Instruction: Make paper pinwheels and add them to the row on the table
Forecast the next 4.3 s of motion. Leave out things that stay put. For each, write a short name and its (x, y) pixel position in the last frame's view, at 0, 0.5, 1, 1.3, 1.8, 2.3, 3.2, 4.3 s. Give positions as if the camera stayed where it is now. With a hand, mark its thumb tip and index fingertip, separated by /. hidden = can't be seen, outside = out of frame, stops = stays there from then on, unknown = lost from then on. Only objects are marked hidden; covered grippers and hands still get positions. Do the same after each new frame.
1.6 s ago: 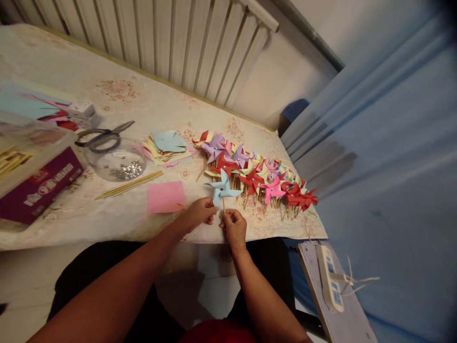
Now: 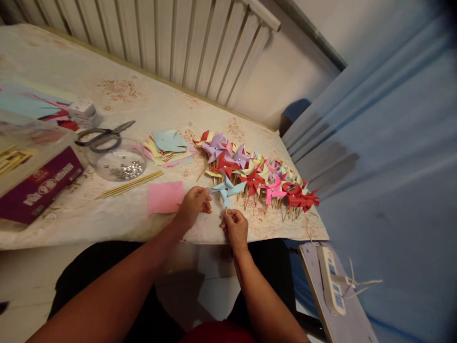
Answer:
left hand: (211, 190)/(208, 195) (226, 206)/(221, 210) (223, 205)/(219, 211) (218, 201)/(214, 208) (213, 196)/(211, 201) (209, 193)/(207, 193) (220, 205)/(218, 204) (216, 198)/(214, 200)

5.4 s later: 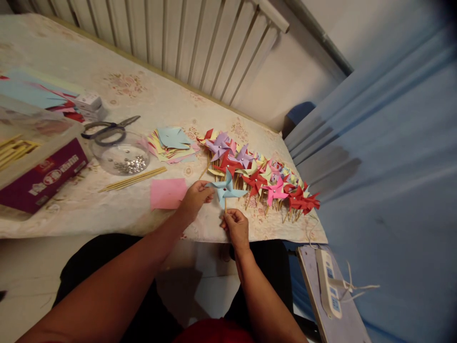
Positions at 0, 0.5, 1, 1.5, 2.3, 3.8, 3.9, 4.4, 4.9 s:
light blue paper pinwheel on a stick: (226, 189) (227, 189) (226, 189) (226, 189) (227, 189) (227, 188) (226, 189) (218, 193) (217, 193)
left hand: (215, 189)/(213, 187) (223, 208)/(223, 204) (226, 208)/(225, 208) (224, 208)/(223, 208) (217, 204)/(213, 205) (214, 192)/(209, 187) (212, 189)/(206, 184) (216, 195)/(216, 190) (214, 194)/(213, 194)

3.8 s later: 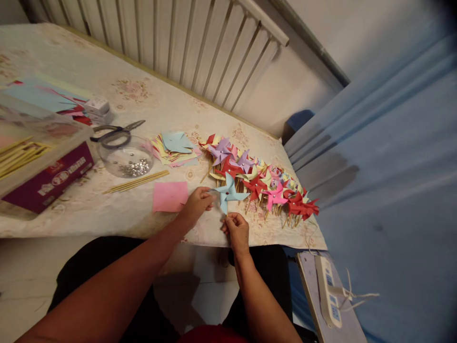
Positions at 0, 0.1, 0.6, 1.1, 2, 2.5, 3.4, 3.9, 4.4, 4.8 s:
light blue paper pinwheel on a stick: (228, 192) (228, 193) (219, 197) (219, 197) (217, 198) (217, 198) (223, 193) (229, 191) stops
left hand: (216, 196)/(211, 190) (213, 193)/(208, 188) (217, 199)/(217, 194) (216, 198)/(215, 198) (216, 199)/(216, 197) (215, 199)/(215, 197) (206, 183)/(208, 188) (222, 206)/(216, 206) (226, 211)/(223, 213) (222, 207)/(219, 211)

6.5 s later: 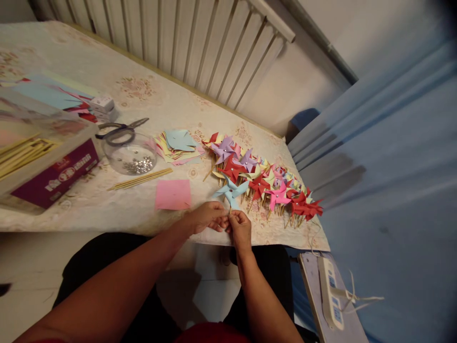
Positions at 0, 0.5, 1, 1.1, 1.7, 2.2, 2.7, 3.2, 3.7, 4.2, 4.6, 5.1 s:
left hand: (231, 212)/(225, 215) (233, 215)/(227, 219) (234, 210)/(230, 218) (234, 210)/(230, 218) (230, 207)/(227, 217) (224, 204)/(223, 212) (218, 198)/(218, 205) (216, 196)/(214, 196) (216, 194)/(213, 190) (230, 209)/(226, 214) (229, 205)/(226, 213) (225, 202)/(222, 209)

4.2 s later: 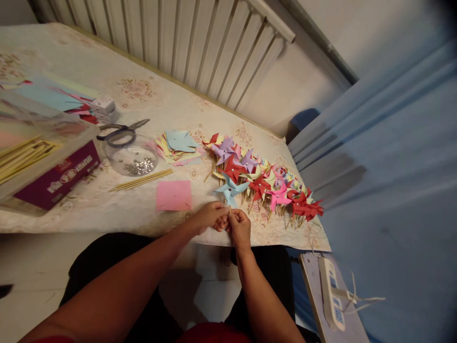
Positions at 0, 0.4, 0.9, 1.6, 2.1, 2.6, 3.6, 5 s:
light blue paper pinwheel on a stick: (230, 191) (228, 191) (228, 191) (230, 190) (230, 191) (231, 190) (234, 190) (218, 192)
left hand: (231, 210)/(227, 215) (230, 206)/(227, 214) (225, 203)/(223, 210) (221, 199)/(219, 205) (219, 202)/(218, 205) (216, 198)/(216, 202) (213, 222)/(213, 226) (222, 217)/(223, 221)
right hand: (229, 213)/(229, 215) (228, 212)/(228, 215) (228, 212)/(228, 215) (228, 212)/(229, 214) (228, 213)/(229, 214) (229, 213)/(229, 214) (233, 217)/(232, 216) (235, 221)/(235, 215)

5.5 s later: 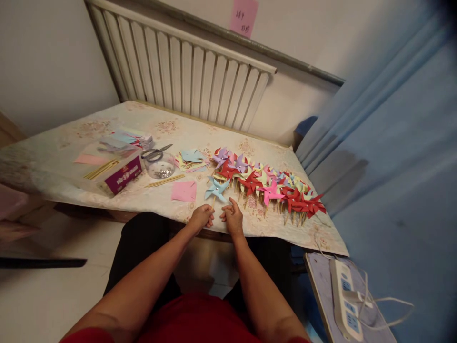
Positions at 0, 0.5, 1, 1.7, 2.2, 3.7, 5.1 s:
light blue paper pinwheel on a stick: (216, 191) (218, 191) (218, 190) (219, 191) (219, 191) (225, 195) (226, 195)
right hand: (226, 210)/(229, 198) (225, 211)/(226, 199) (224, 212)/(223, 202) (223, 212)/(222, 203) (222, 214)/(219, 204) (240, 211)/(239, 200) (237, 211)/(233, 206)

